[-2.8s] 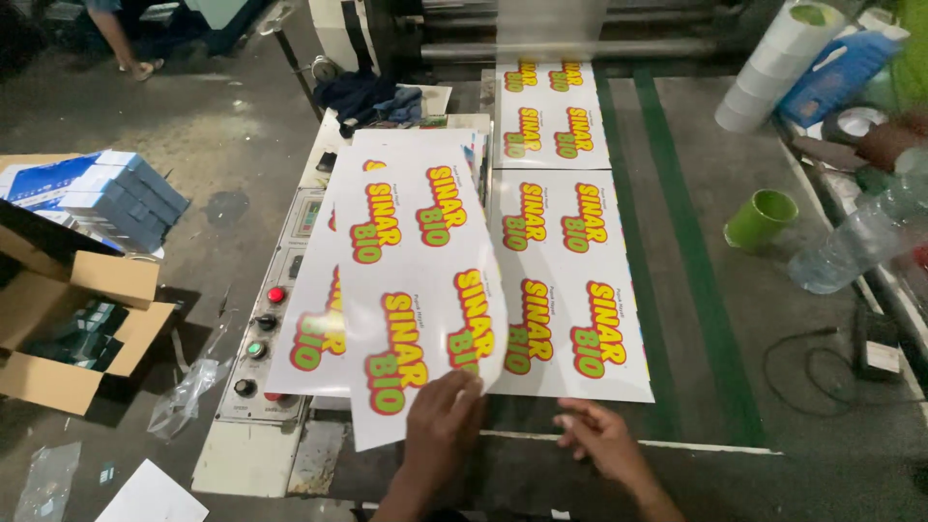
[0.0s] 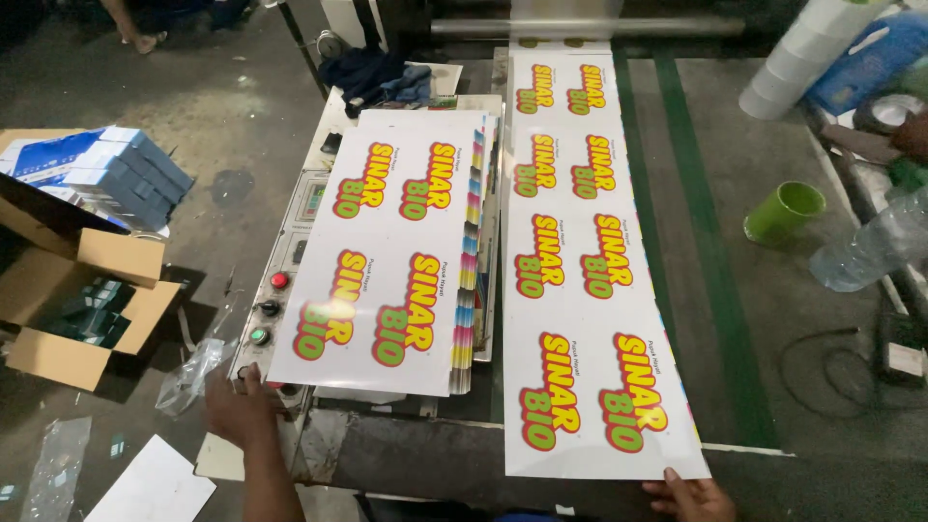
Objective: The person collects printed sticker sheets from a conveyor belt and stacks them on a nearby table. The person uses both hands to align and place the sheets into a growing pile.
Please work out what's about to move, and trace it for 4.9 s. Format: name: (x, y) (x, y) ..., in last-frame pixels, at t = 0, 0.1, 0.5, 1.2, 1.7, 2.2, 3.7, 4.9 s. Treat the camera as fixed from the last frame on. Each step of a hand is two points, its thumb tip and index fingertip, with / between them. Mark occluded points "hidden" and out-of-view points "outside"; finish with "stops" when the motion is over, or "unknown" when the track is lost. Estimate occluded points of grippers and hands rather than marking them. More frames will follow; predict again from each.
printed SINAR BIO sticker sheet: (587, 322) (588, 321) (569, 304) (588, 80) stops
printed SINAR BIO sticker sheet: (380, 244) (380, 244) (380, 244) (381, 245) (388, 240) (425, 265) (592, 319) (605, 204)
printed SINAR BIO sticker sheet: hidden hidden hidden hidden (423, 335) (423, 335) (391, 239) (452, 295)
left hand: (252, 370)/(232, 376) (242, 375)/(221, 379) (404, 398)/(382, 368) (399, 400)/(401, 378) (367, 352)/(363, 345) (478, 405)/(480, 388) (397, 392)/(396, 375) (520, 427)/(514, 415)
right hand: (669, 471)/(674, 458) (668, 468)/(673, 456) (653, 456)/(652, 447) (640, 402)/(644, 393) (619, 421)/(617, 407) (550, 408)/(542, 388) (672, 463)/(672, 453) (546, 425)/(539, 407)

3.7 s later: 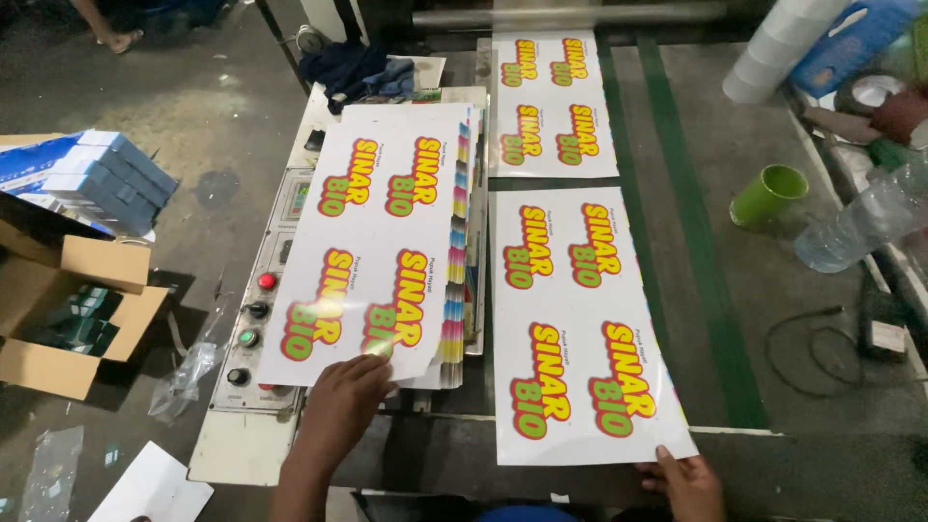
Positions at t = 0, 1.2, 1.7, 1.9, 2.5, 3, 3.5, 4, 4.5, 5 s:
printed SINAR BIO sticker sheet: (577, 312) (542, 60) stops
printed SINAR BIO sticker sheet: (373, 236) (429, 293) (467, 308) (509, 303) (589, 323) (586, 316) (557, 287) (551, 108) stops
printed SINAR BIO sticker sheet: hidden (325, 265) (325, 265) (325, 265) (380, 241) (377, 242) (376, 256) (373, 264) (427, 300) (496, 298)
left hand: (385, 389)/(384, 372) (508, 421)/(502, 410) (492, 410)/(484, 386) (423, 377)/(417, 355) (382, 372)/(380, 361) (400, 379)/(395, 370) (419, 383)/(412, 378) (429, 390)/(423, 379) (534, 445)/(530, 427) (417, 376)/(412, 355)
right hand: (662, 451)/(662, 442) (536, 417)/(529, 399) (576, 414)/(570, 408) (615, 419)/(610, 412) (673, 451)/(674, 443) (660, 461)/(659, 451) (623, 416)/(621, 411) (613, 415)/(609, 406) (536, 418)/(525, 425) (611, 422)/(603, 421)

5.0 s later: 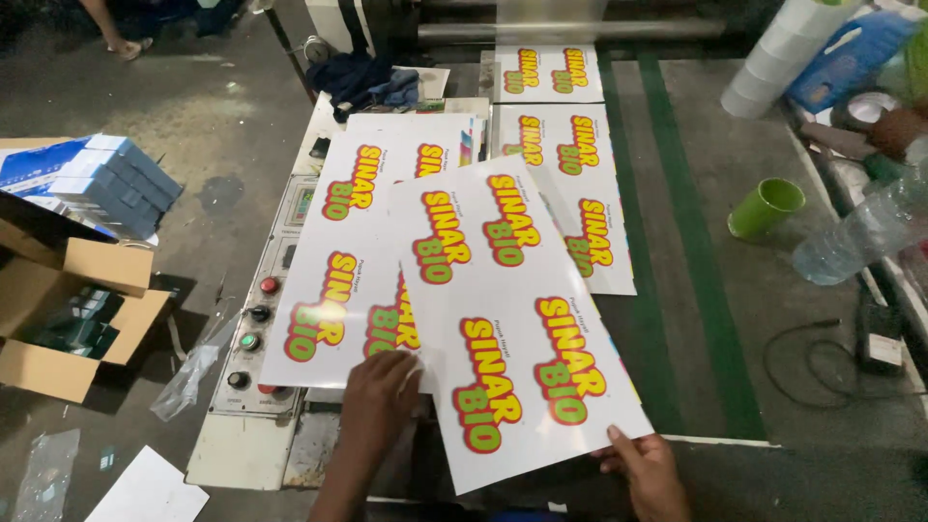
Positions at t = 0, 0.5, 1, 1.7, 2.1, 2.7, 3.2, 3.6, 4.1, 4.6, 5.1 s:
printed SINAR BIO sticker sheet: (499, 302) (576, 328) (587, 332) (570, 305) (562, 269) (547, 77) stops
printed SINAR BIO sticker sheet: (360, 244) (360, 244) (384, 242) (384, 243) (373, 244) (411, 283) (443, 312) (535, 304) (591, 327) (579, 324) (565, 285)
printed SINAR BIO sticker sheet: hidden hidden (409, 341) (409, 341) (409, 341) (409, 341) (409, 341) (409, 341) (382, 240) (391, 239) (379, 248)
left hand: (418, 380)/(413, 359) (388, 393)/(387, 363) (355, 349)/(343, 347) (367, 366)/(361, 360) (332, 346)/(326, 339) (497, 418)/(495, 405) (492, 424)/(487, 399) (418, 415)/(405, 371) (375, 372)/(373, 359) stops
right hand: (611, 430)/(602, 428) (664, 464)/(661, 455) (666, 474)/(665, 465) (632, 444)/(630, 438) (623, 385)/(621, 382) (543, 416)/(534, 399) (569, 421)/(562, 422) (646, 441)/(639, 438) (678, 476)/(675, 465) (658, 479)/(655, 470) (633, 418)/(629, 418)

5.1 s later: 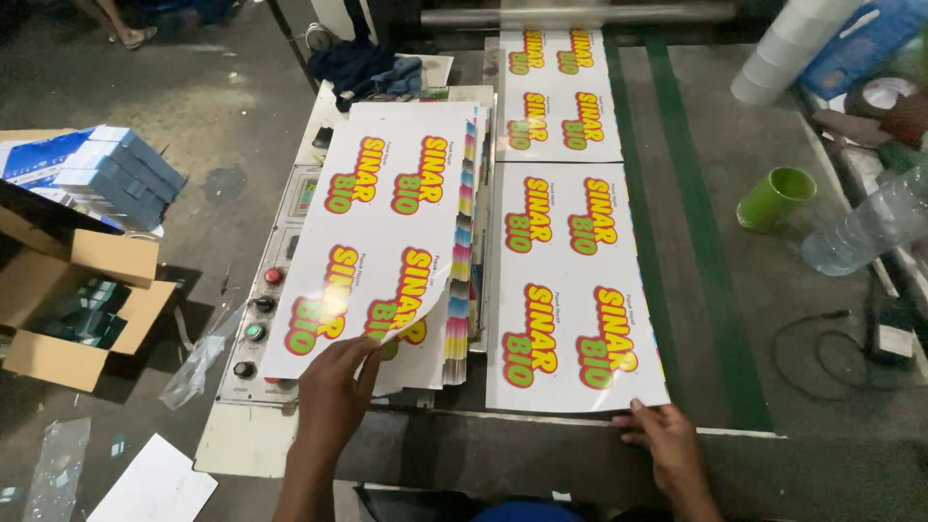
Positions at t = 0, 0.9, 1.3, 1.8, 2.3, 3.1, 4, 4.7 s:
printed SINAR BIO sticker sheet: (570, 273) (541, 73) stops
printed SINAR BIO sticker sheet: (377, 236) (432, 290) (501, 284) (581, 312) (592, 321) (562, 288) (551, 208) (551, 208)
printed SINAR BIO sticker sheet: hidden (324, 268) (371, 247) (386, 239) (387, 233) (385, 241) (411, 281) (517, 295)
left hand: (377, 356)/(374, 344) (530, 421)/(525, 406) (468, 394)/(464, 369) (403, 390)/(398, 362) (369, 347)/(361, 339) (373, 356)/(369, 345) (495, 408)/(489, 397) (425, 382)/(416, 354)
right hand: (638, 406)/(634, 406) (542, 405)/(532, 404) (599, 411)/(591, 405) (664, 441)/(666, 431) (670, 461)/(673, 457) (636, 413)/(635, 409) (541, 405)/(534, 385) (615, 424)/(609, 422)

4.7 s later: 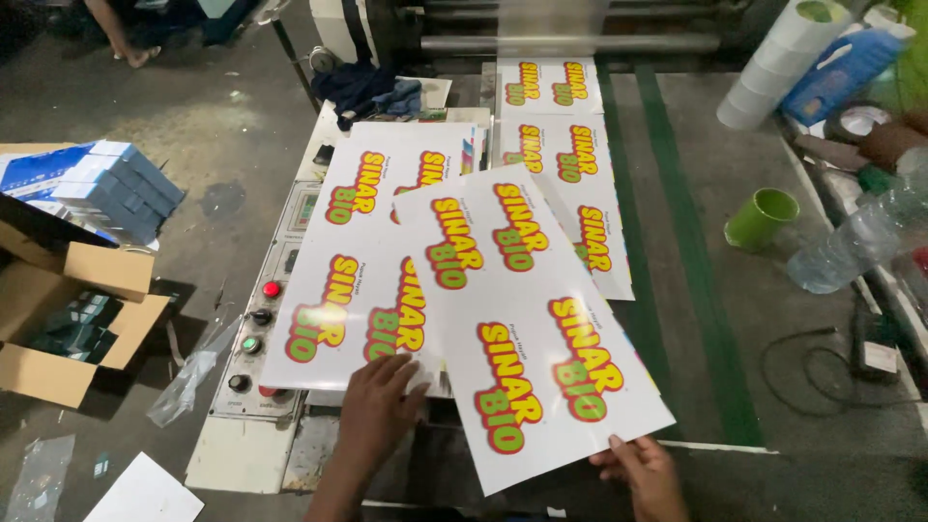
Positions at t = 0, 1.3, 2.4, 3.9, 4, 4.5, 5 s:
printed SINAR BIO sticker sheet: (518, 307) (595, 330) (553, 139) stops
printed SINAR BIO sticker sheet: (365, 249) (373, 239) (394, 287) hidden (577, 331) (588, 331) (570, 297)
printed SINAR BIO sticker sheet: hidden hidden (296, 324) (369, 237) (377, 245) stops
left hand: (425, 394)/(417, 366) (387, 374)/(382, 364) (466, 407)/(463, 391) (381, 354)/(373, 351) (379, 352)/(369, 351) (387, 368)/(377, 366) (377, 374)/(375, 366)
right hand: (612, 439)/(607, 438) (652, 486)/(653, 473) (578, 434)/(575, 419) unknown

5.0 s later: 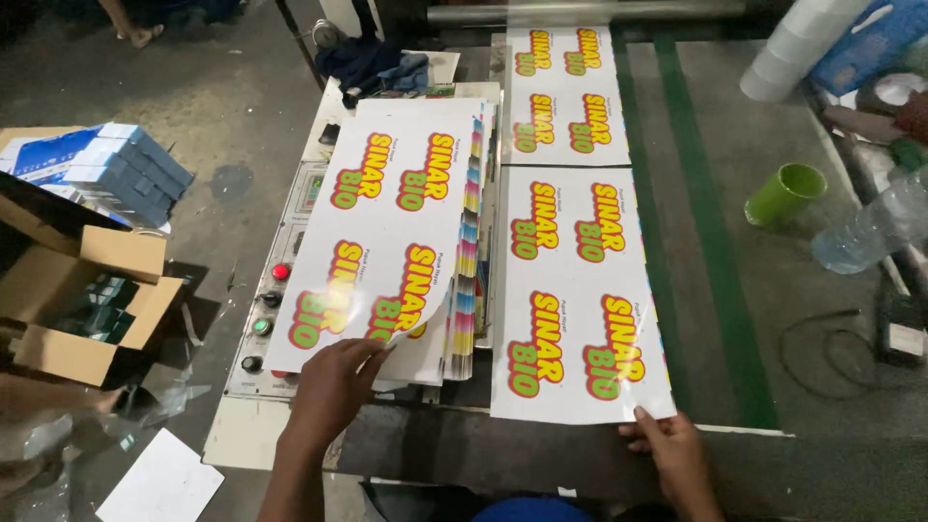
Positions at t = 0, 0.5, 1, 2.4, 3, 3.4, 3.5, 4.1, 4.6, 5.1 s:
printed SINAR BIO sticker sheet: (574, 283) (573, 57) stops
printed SINAR BIO sticker sheet: (378, 232) (362, 223) (429, 276) (596, 313) (589, 297) (598, 272) (591, 244) stops
printed SINAR BIO sticker sheet: hidden (417, 311) (417, 311) (382, 237) (386, 237) (389, 234) (382, 232) (427, 283) (488, 303) (591, 310)
left hand: (381, 358)/(379, 349) (379, 343)/(371, 338) (528, 420)/(518, 406) (400, 366)/(393, 360) (389, 356)/(384, 348) (359, 339)/(352, 331) (352, 338)/(344, 330) (522, 418)/(516, 408) (464, 393)/(458, 374) (409, 392)/(405, 365)
right hand: (639, 411)/(635, 411) (629, 416)/(623, 405) (540, 399)/(529, 392) (681, 462)/(681, 451) (654, 446)/(655, 433) (650, 398)/(645, 400) (656, 405)/(654, 404) (545, 406)/(537, 405) (613, 418)/(606, 424) (687, 451)/(684, 440)

